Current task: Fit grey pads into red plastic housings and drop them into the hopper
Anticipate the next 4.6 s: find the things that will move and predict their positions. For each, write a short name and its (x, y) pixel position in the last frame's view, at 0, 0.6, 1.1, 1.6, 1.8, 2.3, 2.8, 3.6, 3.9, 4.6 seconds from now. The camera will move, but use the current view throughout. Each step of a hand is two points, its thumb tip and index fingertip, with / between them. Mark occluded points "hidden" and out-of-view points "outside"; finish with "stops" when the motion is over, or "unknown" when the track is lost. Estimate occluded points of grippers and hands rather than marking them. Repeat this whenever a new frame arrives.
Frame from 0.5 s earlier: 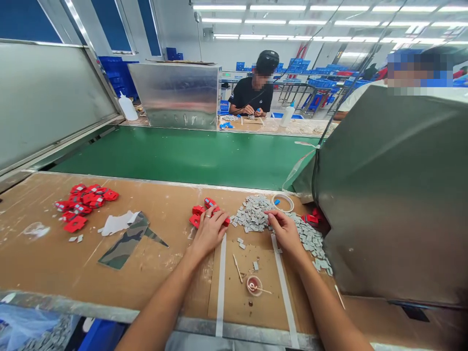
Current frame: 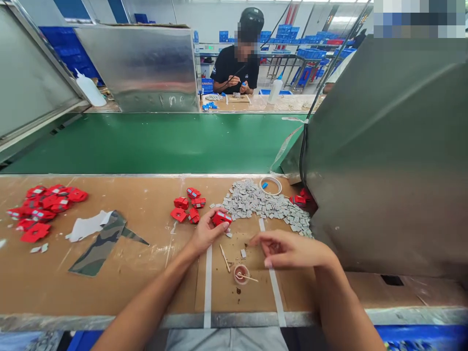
red plastic housing: (221, 217) (234, 230) (234, 228) (233, 227) (232, 226) (234, 231) (233, 232) (234, 232) (233, 230) (229, 226)
wooden glue swab: (248, 279) (244, 275) (241, 273) (241, 271) (241, 268) (252, 226) (243, 226) (242, 226) (245, 270) (243, 271)
left hand: (231, 223)/(228, 212) (238, 238)/(239, 225) (236, 237)/(240, 225) (237, 234)/(239, 224) (237, 234)/(238, 224) (238, 238)/(238, 233) (237, 239)/(236, 233) (238, 237)/(238, 232) (237, 237)/(237, 229) (238, 232)/(233, 226)
right hand: (263, 267)/(249, 251) (246, 287)/(243, 288) (240, 265)/(239, 275) (237, 266)/(244, 274) (239, 262)/(247, 269) (259, 221)/(264, 228) (247, 225)/(251, 230) (252, 224)/(256, 230) (249, 266)/(259, 271) (248, 218)/(246, 216)

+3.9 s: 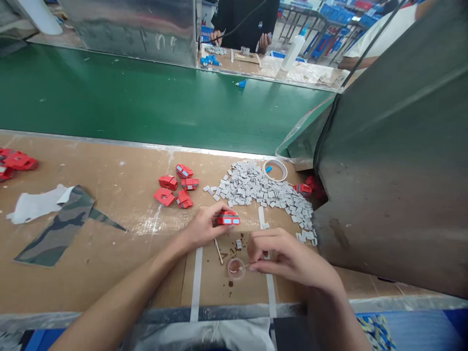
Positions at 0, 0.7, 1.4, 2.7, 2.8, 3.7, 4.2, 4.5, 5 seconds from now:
left hand: (233, 226)/(232, 217) (234, 223)/(228, 214) (231, 222)/(232, 198) (233, 228)/(231, 211) (233, 227)/(232, 212) (234, 231)/(233, 221) (230, 227)/(233, 215) (225, 229)/(230, 222) (230, 227)/(232, 222)
right hand: (249, 267)/(259, 273) (244, 204)/(243, 201) (253, 202)/(247, 190) (240, 217)/(238, 215) (239, 216)/(235, 214) (236, 221)/(230, 227) (236, 217)/(234, 220) (234, 223)/(238, 230) (233, 223)/(232, 223)

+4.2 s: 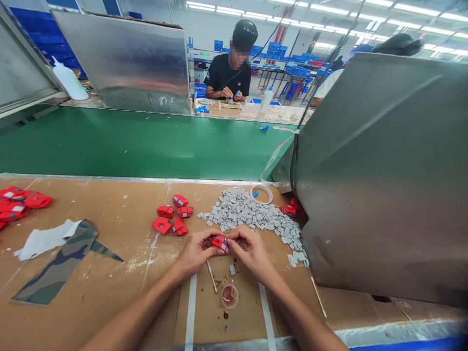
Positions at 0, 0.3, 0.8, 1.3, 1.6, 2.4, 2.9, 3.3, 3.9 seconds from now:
red plastic housing: (220, 243) (220, 249) (222, 250) (221, 252) (222, 254) (221, 255) (219, 240) (218, 236) (225, 237)
left hand: (224, 251)/(226, 239) (220, 254)/(224, 247) (224, 252)/(226, 246) (223, 253)/(226, 249) (220, 251)/(226, 251) (209, 253)/(224, 253) (213, 243)/(219, 236) (222, 245)/(217, 236) (219, 240)/(221, 239)
right hand: (229, 241)/(227, 244) (227, 247)/(231, 254) (226, 247)/(226, 248) (228, 250)/(233, 254) (224, 250)/(231, 254) (222, 248)/(228, 253) (224, 247)/(219, 232) (220, 242)/(220, 231) (224, 241)/(220, 232)

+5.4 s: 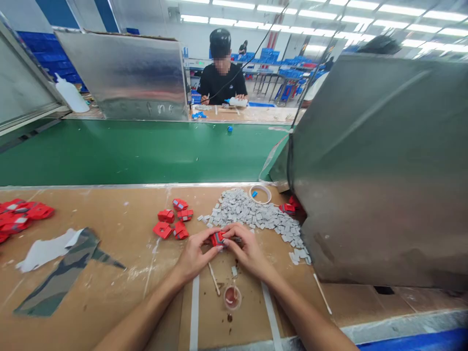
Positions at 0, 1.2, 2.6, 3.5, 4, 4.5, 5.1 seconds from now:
red plastic housing: (217, 239) (219, 240) (214, 242) (278, 279) (459, 320) hidden hidden
red plastic housing: (180, 231) (180, 231) (180, 231) (180, 231) hidden hidden (199, 236)
left hand: (220, 247)/(222, 232) (221, 248)/(223, 238) (217, 245)/(218, 239) (175, 222)/(179, 213) unknown
right hand: (223, 241)/(222, 243) (223, 241)/(223, 244) (218, 244)/(222, 250) (286, 292)/(286, 298) (462, 323)/(453, 330) (414, 314)/(405, 310) (242, 294)/(242, 274)

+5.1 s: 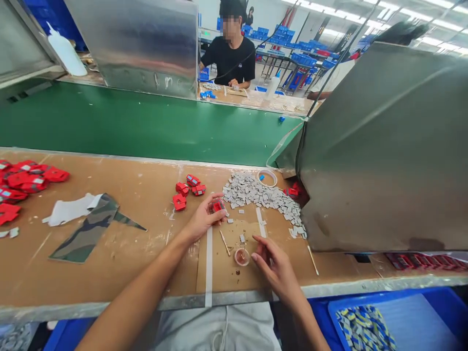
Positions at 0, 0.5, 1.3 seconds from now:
red plastic housing: (216, 205) (224, 210) (231, 217)
left hand: (229, 211)/(224, 197) (225, 207)/(227, 199) (234, 223)/(236, 214)
right hand: (252, 253)/(251, 239) (253, 251)/(250, 254) (258, 248)/(259, 253)

